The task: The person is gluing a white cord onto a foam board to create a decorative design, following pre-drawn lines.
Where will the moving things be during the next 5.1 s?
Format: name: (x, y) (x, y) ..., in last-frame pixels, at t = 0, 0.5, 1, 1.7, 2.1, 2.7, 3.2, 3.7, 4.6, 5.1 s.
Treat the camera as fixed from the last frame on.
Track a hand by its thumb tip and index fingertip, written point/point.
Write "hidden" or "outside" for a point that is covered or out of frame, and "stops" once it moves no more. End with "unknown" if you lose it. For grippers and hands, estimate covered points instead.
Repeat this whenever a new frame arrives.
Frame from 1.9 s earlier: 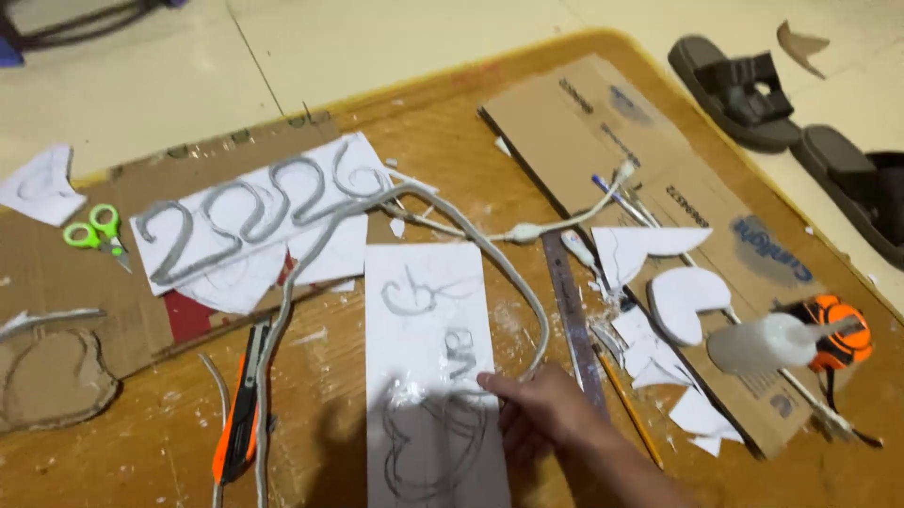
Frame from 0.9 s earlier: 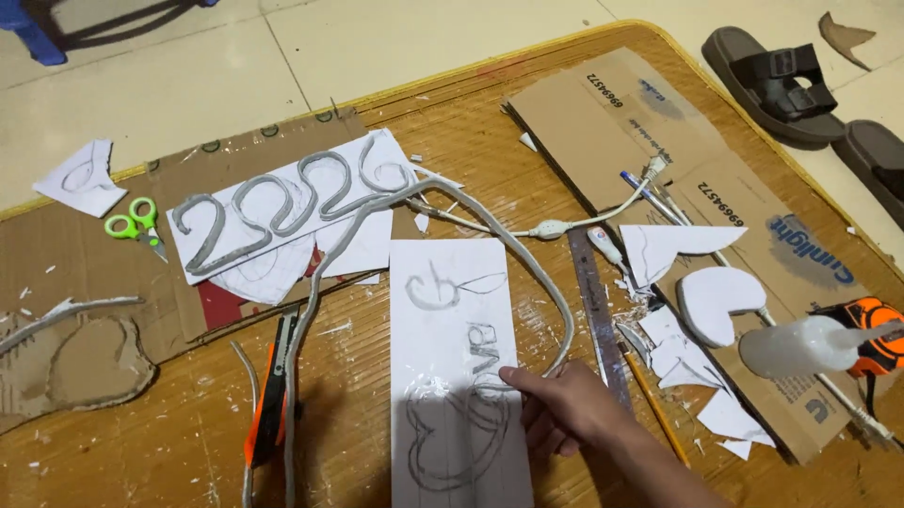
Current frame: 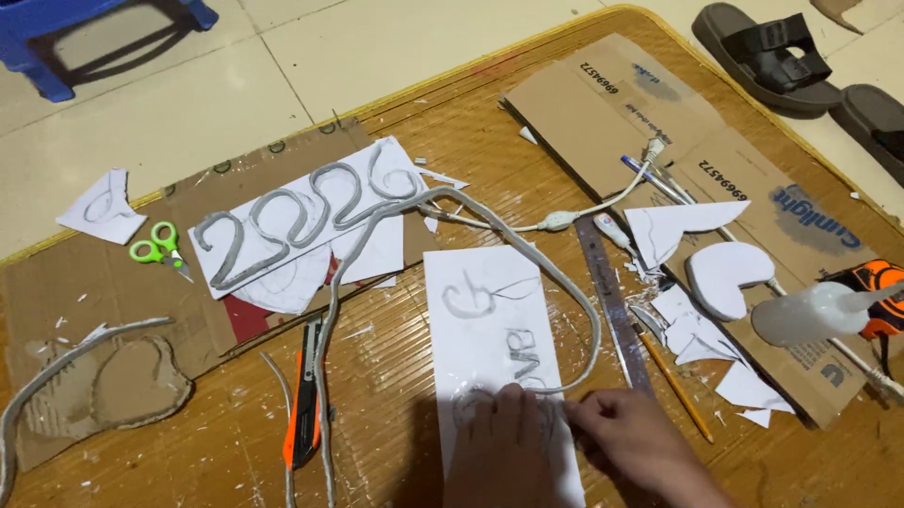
long grey-white cord: (441, 192) (446, 194) (432, 176) (340, 229) (343, 230) (387, 226) (389, 227) (391, 227) (397, 228) (400, 226)
left hand: (538, 446)/(526, 392) (555, 453)/(547, 396) (569, 486)/(546, 394) (574, 495)/(546, 395) (570, 491)/(546, 395) (518, 406)/(516, 386) (512, 405)/(516, 385) (504, 404)/(501, 399) (509, 403)/(496, 398) (521, 414)/(503, 389)
right hand: (567, 409)/(575, 447) (555, 395)/(573, 429) (580, 359)/(590, 372) (561, 368)/(556, 359) (563, 383)/(549, 370) (551, 387)/(579, 378) (543, 393)/(574, 426) (498, 296)/(511, 270) (494, 323)/(500, 312) (503, 354)/(505, 371)

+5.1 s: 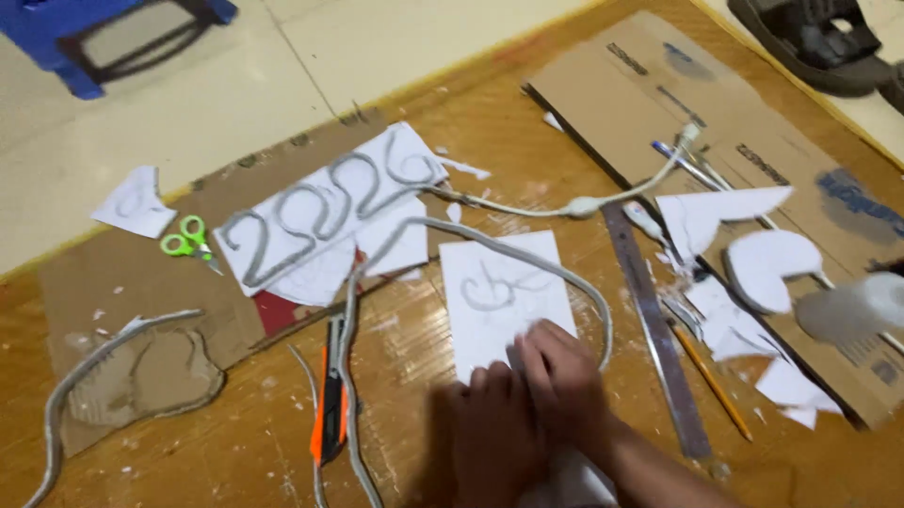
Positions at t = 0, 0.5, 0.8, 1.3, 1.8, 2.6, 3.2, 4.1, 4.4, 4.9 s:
left hand: (542, 406)/(523, 380) (541, 405)/(533, 378) (541, 401)/(533, 386) (561, 457)/(544, 387) (571, 457)/(550, 385) (586, 473)/(570, 393) (574, 464)/(565, 391) (577, 467)/(562, 392) (578, 466)/(566, 391) (583, 462)/(573, 390)
right hand: (523, 345)/(526, 362) (548, 434)/(552, 375) (550, 493)/(562, 392) (562, 476)/(563, 388) (562, 458)/(571, 377) (558, 465)/(564, 385) (564, 463)/(565, 379) (562, 464)/(566, 382) stops

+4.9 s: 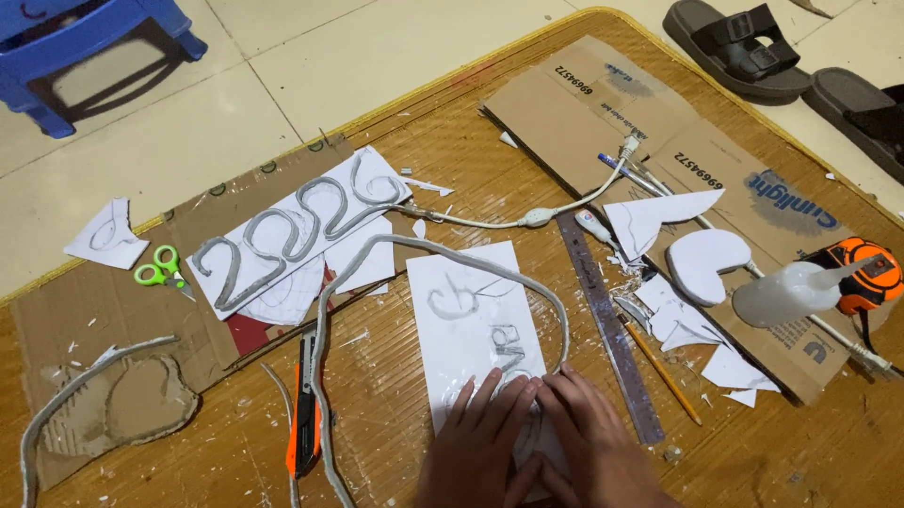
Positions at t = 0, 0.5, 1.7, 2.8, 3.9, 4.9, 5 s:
white foam board with heart and letter drawing: (484, 365) (484, 365) (498, 361) (495, 357) (503, 351) stops
left hand: (544, 457)/(532, 389) (538, 457)/(529, 388) (548, 444)/(545, 385) (551, 435)/(544, 375) (550, 432)/(538, 369) (552, 431)/(531, 360) (552, 430)/(532, 363)
right hand: (533, 465)/(533, 385) (535, 462)/(532, 388) (539, 454)/(544, 383) (552, 451)/(546, 378) (551, 423)/(550, 366) (554, 411)/(549, 359) (555, 412)/(551, 360)

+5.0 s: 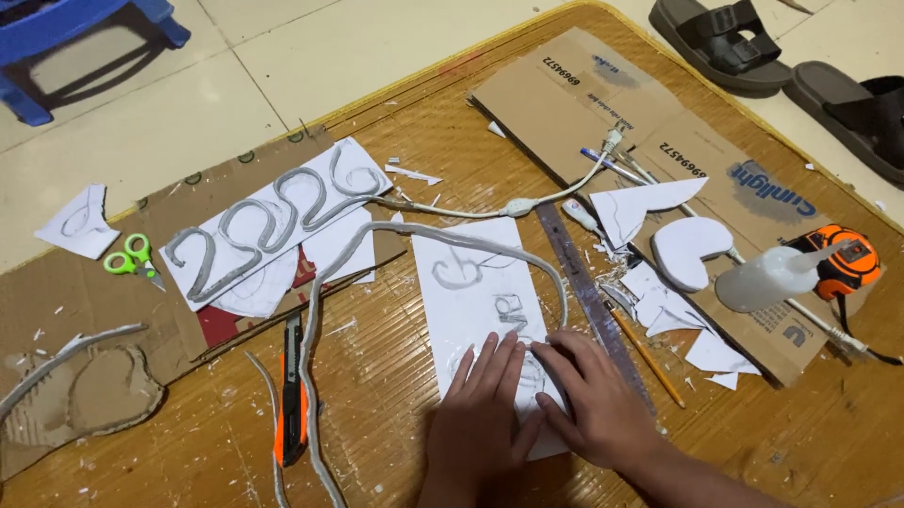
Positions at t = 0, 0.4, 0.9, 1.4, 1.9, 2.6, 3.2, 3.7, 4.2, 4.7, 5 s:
right hand: (541, 397)/(537, 346) (541, 398)/(537, 346) (542, 392)/(536, 343) (540, 399)/(537, 349) (545, 400)/(520, 352) (540, 399)/(533, 344) (538, 398)/(535, 344) (552, 394)/(536, 345) (554, 388)/(536, 345) (558, 388)/(536, 344) (530, 410)/(532, 347)

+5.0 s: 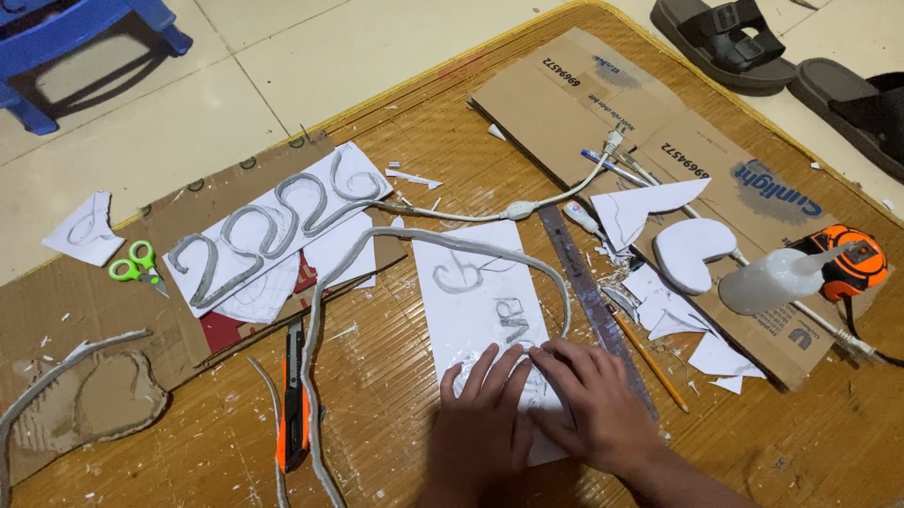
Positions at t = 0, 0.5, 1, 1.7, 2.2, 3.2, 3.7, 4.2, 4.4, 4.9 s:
right hand: (531, 416)/(532, 352) (536, 406)/(533, 350) (537, 425)/(524, 392) (532, 415)/(546, 381) (555, 397)/(549, 371) (556, 408)/(544, 373) (542, 398)/(538, 351) (542, 396)/(540, 351) (542, 401)/(536, 352) (541, 400)/(531, 352)

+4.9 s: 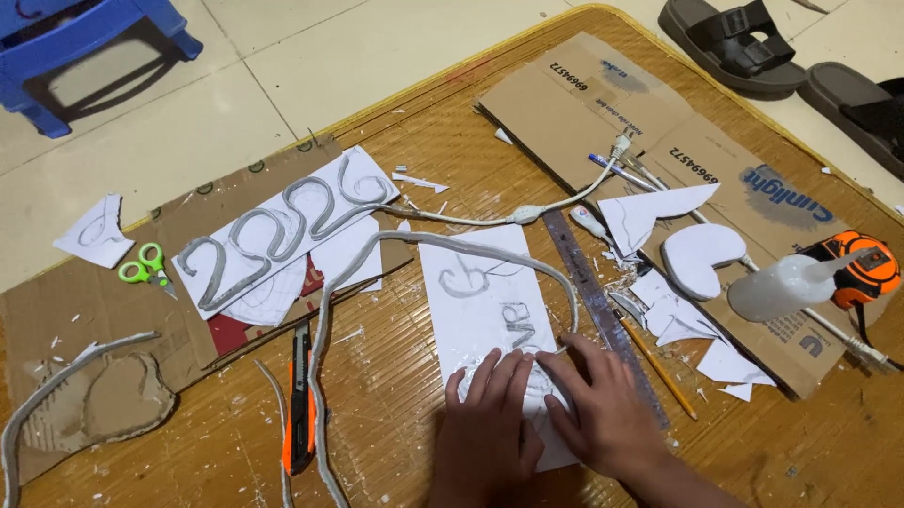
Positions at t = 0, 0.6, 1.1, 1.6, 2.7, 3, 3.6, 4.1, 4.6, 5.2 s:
long grey-white cord: (383, 234) (384, 233) (383, 232) (383, 232) (383, 230) (381, 230) (333, 233) (337, 234) (334, 232) (329, 231)
right hand: (550, 403)/(540, 355) (550, 403)/(538, 353) (549, 403)/(538, 351) (551, 401)/(539, 353) (556, 386)/(567, 335) (570, 334)/(581, 330) (557, 337)/(555, 327) (539, 348)/(555, 321) (556, 339)/(553, 320) (555, 342)/(549, 324)

